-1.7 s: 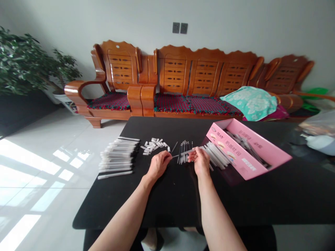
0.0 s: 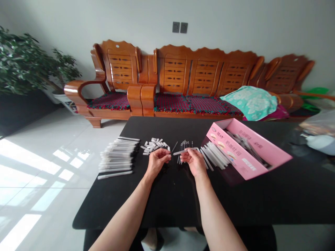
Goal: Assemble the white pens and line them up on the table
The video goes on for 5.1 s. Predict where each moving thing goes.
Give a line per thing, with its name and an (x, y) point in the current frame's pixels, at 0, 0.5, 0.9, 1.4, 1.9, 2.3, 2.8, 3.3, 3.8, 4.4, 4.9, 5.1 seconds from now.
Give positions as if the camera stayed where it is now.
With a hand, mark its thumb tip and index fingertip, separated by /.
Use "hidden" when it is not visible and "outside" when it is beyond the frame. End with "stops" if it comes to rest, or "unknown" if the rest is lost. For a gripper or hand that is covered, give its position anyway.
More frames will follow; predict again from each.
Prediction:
left hand: (172, 155)/(170, 154) (173, 156)/(171, 155) (174, 156)/(171, 156) (172, 155)/(171, 154) (171, 153)/(171, 156) (173, 155)/(170, 156) (173, 155)/(171, 155) (172, 154)/(171, 156) (172, 155)/(172, 159) (174, 157)/(172, 159) (164, 150)/(165, 151) (160, 151)/(161, 151)

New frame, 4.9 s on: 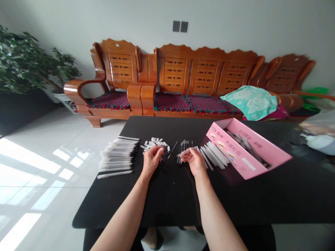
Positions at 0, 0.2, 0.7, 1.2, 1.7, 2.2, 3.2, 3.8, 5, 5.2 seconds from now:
white pen barrel: (187, 151) (187, 152) (185, 159) (184, 160) (184, 161) (187, 150) stops
white pen cap: hidden hidden hidden hidden hidden hidden hidden hidden (156, 150) (164, 150)
left hand: (164, 150)/(165, 150) (160, 151)/(161, 150) (159, 155)/(161, 155) (159, 160)/(162, 159) (161, 152)/(162, 149) (166, 152)/(166, 153) (168, 154)/(166, 156) (146, 148)/(148, 146) (157, 152)/(157, 153) (163, 152)/(163, 151)
right hand: (190, 148)/(187, 151) (190, 149)/(187, 150) (183, 153)/(178, 153) (182, 153)/(177, 154) (182, 155)/(177, 150) (187, 150)/(183, 150) stops

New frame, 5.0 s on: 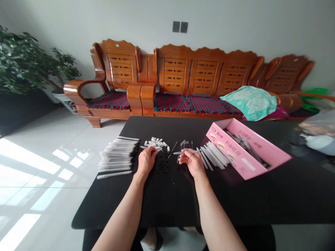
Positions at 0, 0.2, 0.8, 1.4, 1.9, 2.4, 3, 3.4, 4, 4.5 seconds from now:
white pen barrel: (186, 152) (186, 152) (184, 153) (184, 153) (186, 154) (162, 140) (120, 146) hidden hidden hidden
white pen cap: (155, 150) (163, 151) (172, 155) (174, 156) (177, 158) (153, 145) hidden hidden hidden hidden
left hand: (157, 152)/(157, 153) (163, 152)/(162, 152) (169, 156)/(171, 155) (172, 156)/(173, 156) (177, 159)/(176, 165) (152, 145)/(153, 145) (107, 142)/(109, 143) (110, 139)/(111, 138) (157, 150)/(159, 149) (164, 153)/(166, 153)
right hand: (185, 152)/(183, 151) (186, 151)/(183, 151) (184, 152)/(182, 152) (183, 152)/(180, 152) (185, 151)/(183, 154) (190, 148)/(185, 147) (187, 149)/(184, 148) (197, 148)/(195, 148) (200, 156)/(200, 157) unknown

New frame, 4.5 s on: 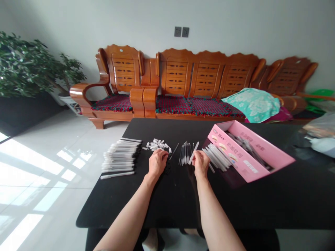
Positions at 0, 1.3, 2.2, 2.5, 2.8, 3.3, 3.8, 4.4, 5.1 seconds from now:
white pen barrel: hidden (197, 150) (196, 151) (190, 152) (201, 151) (199, 151) (191, 152) (188, 152) (188, 152)
thin ink refill: (174, 151) (177, 148) (181, 156) hidden hidden hidden hidden hidden hidden
left hand: (166, 155)/(168, 154) (172, 152)/(171, 153) (175, 158)/(176, 159) (182, 161)/(181, 158) (161, 149)/(162, 149) (163, 156)/(164, 155) (175, 157)/(174, 155) (177, 159)/(175, 158) (176, 156)/(175, 157)

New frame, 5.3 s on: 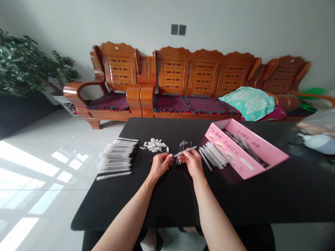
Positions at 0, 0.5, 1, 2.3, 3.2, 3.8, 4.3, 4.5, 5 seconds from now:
white pen barrel: (185, 151) (185, 151) (185, 151) (185, 152) (181, 157) (188, 150) (184, 153) stops
white pen cap: hidden hidden hidden hidden hidden (163, 152) (172, 155) (174, 156) (175, 157)
left hand: (172, 154)/(173, 161) (173, 155)/(173, 162) (173, 156)/(173, 162) (174, 160)/(173, 161) (155, 154)/(156, 153) (165, 151)/(165, 151) (169, 155)/(170, 155) (171, 156)/(172, 155) (174, 157)/(175, 160)
right hand: (184, 151)/(186, 151) (184, 151)/(186, 151) (184, 152)/(186, 151) (185, 151)/(186, 151) (181, 155)/(178, 150) (188, 150)/(185, 149) (186, 150)/(181, 151) stops

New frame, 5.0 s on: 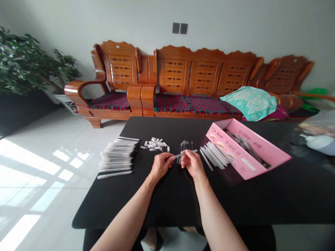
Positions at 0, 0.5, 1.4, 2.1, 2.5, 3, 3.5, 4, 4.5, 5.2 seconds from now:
white pen barrel: (185, 154) (178, 151) (118, 148) hidden hidden hidden hidden hidden hidden hidden
white pen barrel: (207, 160) (207, 160) (207, 160) (203, 158) (195, 155) (194, 152) (197, 149) stops
white pen cap: (175, 157) (169, 154) hidden hidden hidden hidden hidden hidden hidden hidden
left hand: (175, 157)/(175, 160) (171, 153)/(173, 153) (108, 143)/(106, 146) (159, 150)/(161, 149) (181, 162)/(178, 159) (174, 159)/(174, 162) (166, 153)/(167, 156) stops
right hand: (186, 150)/(182, 152) (189, 148)/(184, 148) (196, 148)/(193, 147) (202, 155)/(202, 157) (198, 148)/(198, 153) (197, 147)/(196, 150) (199, 148)/(200, 147) (203, 148)/(205, 148) (203, 148)/(205, 148) (200, 149)/(201, 148)

